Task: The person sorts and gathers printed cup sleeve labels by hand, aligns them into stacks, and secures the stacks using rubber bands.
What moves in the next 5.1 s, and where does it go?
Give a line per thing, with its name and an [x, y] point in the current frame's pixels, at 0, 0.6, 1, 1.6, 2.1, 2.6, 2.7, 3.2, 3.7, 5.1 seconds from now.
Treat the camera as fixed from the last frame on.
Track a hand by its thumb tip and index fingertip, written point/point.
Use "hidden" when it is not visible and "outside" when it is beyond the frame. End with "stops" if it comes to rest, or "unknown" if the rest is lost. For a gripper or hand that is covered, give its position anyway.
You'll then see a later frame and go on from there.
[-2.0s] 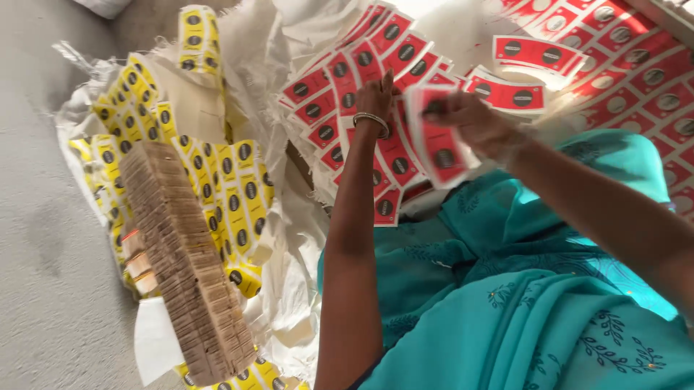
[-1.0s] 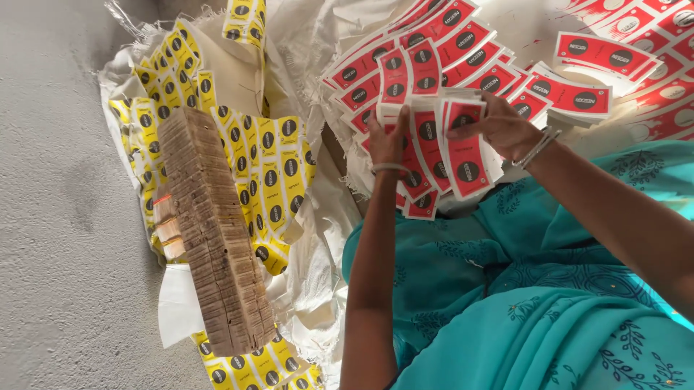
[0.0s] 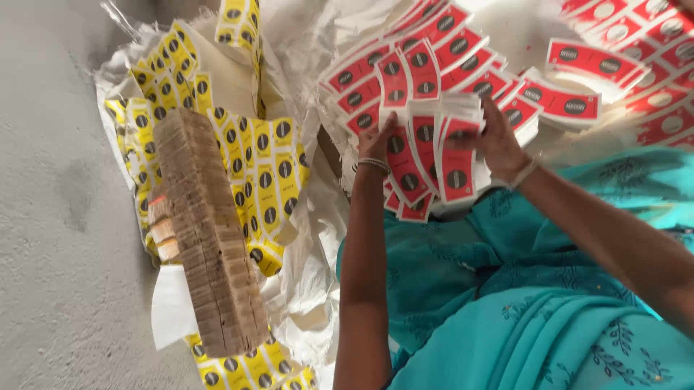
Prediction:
thick stack of red cup sleeves: [459, 152] [501, 141] [491, 162] [496, 180] [495, 178] [509, 211] [506, 211] [485, 205] [494, 152] [432, 108]
left hand: [393, 117]/[398, 125] [386, 111]/[368, 116] [459, 125]/[448, 120] [451, 147]/[446, 145] [458, 151]/[458, 144] [454, 153]/[466, 159] [447, 155]/[458, 160] [440, 151]/[462, 145] [496, 188]/[465, 140] [388, 119]/[382, 101]
right hand: [450, 145]/[458, 105] [510, 132]/[518, 100] [505, 142]/[500, 112] [503, 173]/[502, 123] [491, 176]/[496, 130] [499, 202]/[509, 160] [503, 226]/[517, 175] [468, 184]/[471, 141] [505, 152]/[517, 94] [462, 133]/[454, 63]

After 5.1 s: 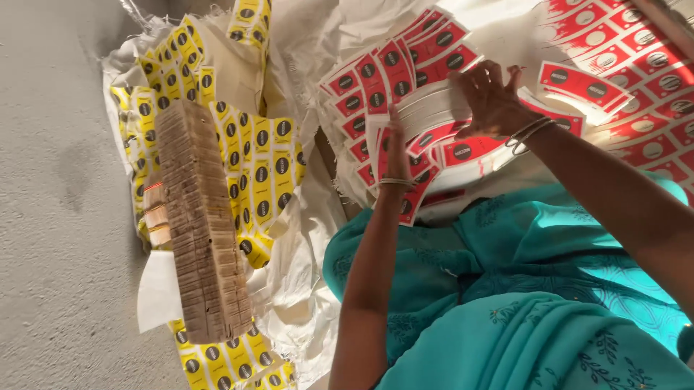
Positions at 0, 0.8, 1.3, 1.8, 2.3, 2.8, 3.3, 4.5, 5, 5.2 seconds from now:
thick stack of red cup sleeves: [432, 117] [451, 116] [444, 109] [435, 112] [447, 100] [471, 109] [693, 156] [672, 156] stops
small stack of red cup sleeves: hidden hidden hidden hidden hidden hidden hidden [395, 154] [384, 141] [380, 141]
left hand: [388, 124]/[384, 106] [437, 151]/[424, 82] [439, 136]/[418, 91] [434, 142]/[396, 75] [448, 127]/[407, 64] [469, 139]/[428, 66] [640, 147]/[622, 125] [390, 167]/[384, 160] [385, 145]/[370, 150] [383, 147]/[374, 153]
right hand: [458, 143]/[455, 75] [486, 90]/[492, 75] [462, 134]/[441, 76] [465, 132]/[451, 80] [471, 104]/[446, 67] [498, 141]/[497, 78] outside [466, 179]/[464, 164] [393, 173]/[400, 156] [400, 162]/[412, 149]

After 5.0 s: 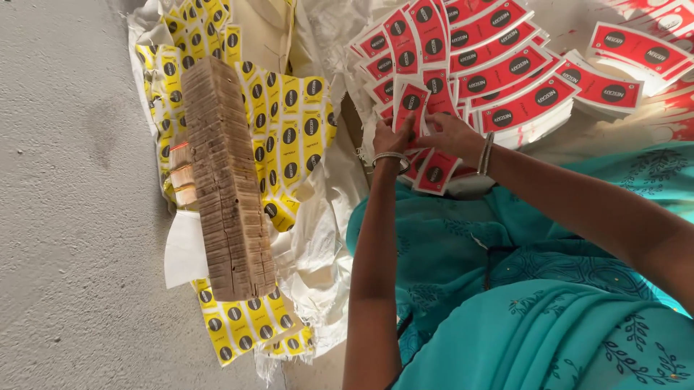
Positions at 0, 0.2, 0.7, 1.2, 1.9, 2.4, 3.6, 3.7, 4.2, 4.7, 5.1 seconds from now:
small stack of red cup sleeves: [409, 113] [404, 113] [418, 116] [445, 172] [481, 247] [493, 188] [487, 240] [482, 239] [492, 167] [505, 85] [507, 81]
thin bunch of red cup sleeves: hidden hidden hidden hidden hidden hidden hidden hidden [397, 44] [397, 44] [419, 38]
left hand: [410, 117]/[394, 122] [408, 118]/[397, 125] [409, 121]/[405, 124] [434, 152]/[449, 134] [482, 225]/[500, 220] [474, 175]/[481, 168] [458, 196]/[499, 184] [455, 208]/[495, 194] [495, 156]/[492, 138] [416, 63]/[376, 73] [423, 61]/[386, 64]
right hand: [418, 144]/[426, 128] [426, 134]/[438, 122] [423, 127]/[436, 121] [448, 173]/[453, 153] [546, 110]/[540, 98] [504, 187]/[506, 167] [484, 226]/[463, 220] [477, 229]/[446, 203] [500, 176]/[498, 163] [509, 99]/[519, 63] [457, 55]/[468, 20]

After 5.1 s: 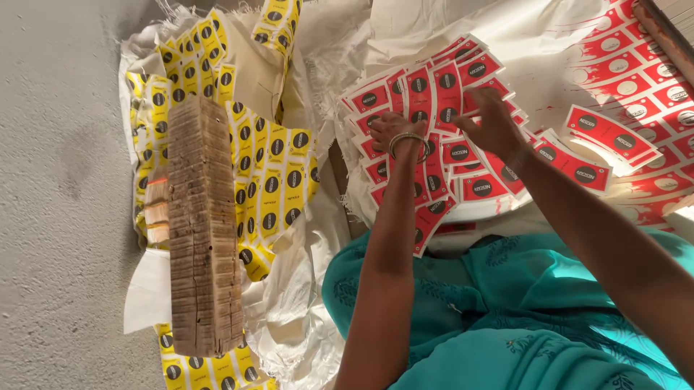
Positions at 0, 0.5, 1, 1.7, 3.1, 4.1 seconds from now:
thin bunch of red cup sleeves: [419, 100] [408, 107] [415, 104] [414, 105] [420, 216] [403, 208]
left hand: [421, 122]/[384, 120] [411, 105]/[390, 109] [404, 100]/[400, 105] [413, 99]/[399, 93] [403, 193]/[430, 181] [404, 191]/[397, 159]
right hand: [455, 124]/[468, 92] [433, 117]/[446, 110] [431, 126]/[447, 88] [430, 130]/[443, 84] [498, 239]/[491, 188] [592, 239]/[584, 228]

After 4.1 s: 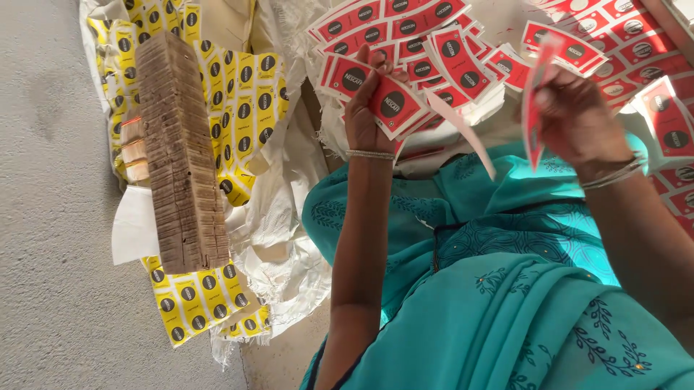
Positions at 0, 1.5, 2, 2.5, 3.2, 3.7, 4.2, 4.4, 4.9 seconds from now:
thin bunch of red cup sleeves: [372, 92] [410, 112] [416, 130] [374, 128] [410, 157] [344, 170] [349, 137] [359, 135] [402, 94]
loose red cup sleeve: [539, 100] [619, 83] stops
left hand: [371, 72]/[364, 44] [396, 85]/[416, 71] [394, 106]/[424, 89] [365, 105]/[378, 97] [388, 133]/[422, 120] [339, 148]/[342, 139] [368, 140]/[356, 140] [376, 145]/[370, 138] [396, 104]/[397, 98]
right hand: [544, 99]/[537, 92] [506, 96]/[509, 72] [441, 152]/[438, 100] [451, 160]/[457, 142] [433, 139]/[423, 110] [414, 146]/[413, 151] [443, 150]/[433, 149] [413, 148]/[410, 150] [418, 151]/[417, 146]

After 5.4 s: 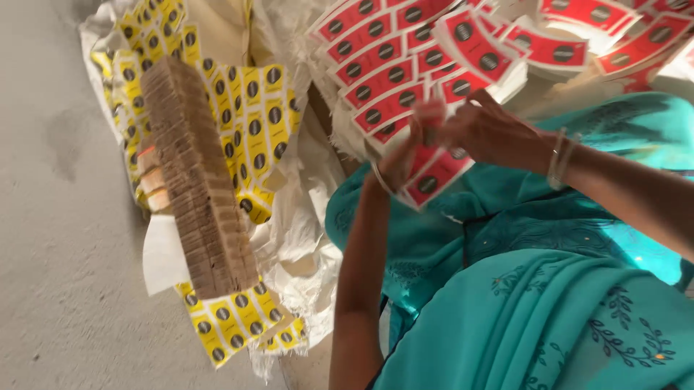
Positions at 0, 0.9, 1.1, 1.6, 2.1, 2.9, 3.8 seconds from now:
small stack of red cup sleeves: [475, 47] [475, 47] [475, 47] [475, 47] [465, 55] [418, 133] [484, 180]
thin bunch of red cup sleeves: [432, 157] [471, 100] [498, 64] hidden hidden hidden hidden
left hand: [408, 119]/[447, 119] [454, 84]/[462, 64] [468, 94]/[463, 79] [458, 87]/[449, 84] [460, 74]/[443, 68] [417, 127]/[411, 118] [481, 173]/[495, 161]
right hand: [461, 147]/[442, 149] [507, 103]/[495, 96] [517, 14]/outside [466, 45]/[472, 15] [453, 66]/[484, 35] [452, 89]/[478, 51] [491, 131]/[488, 108]

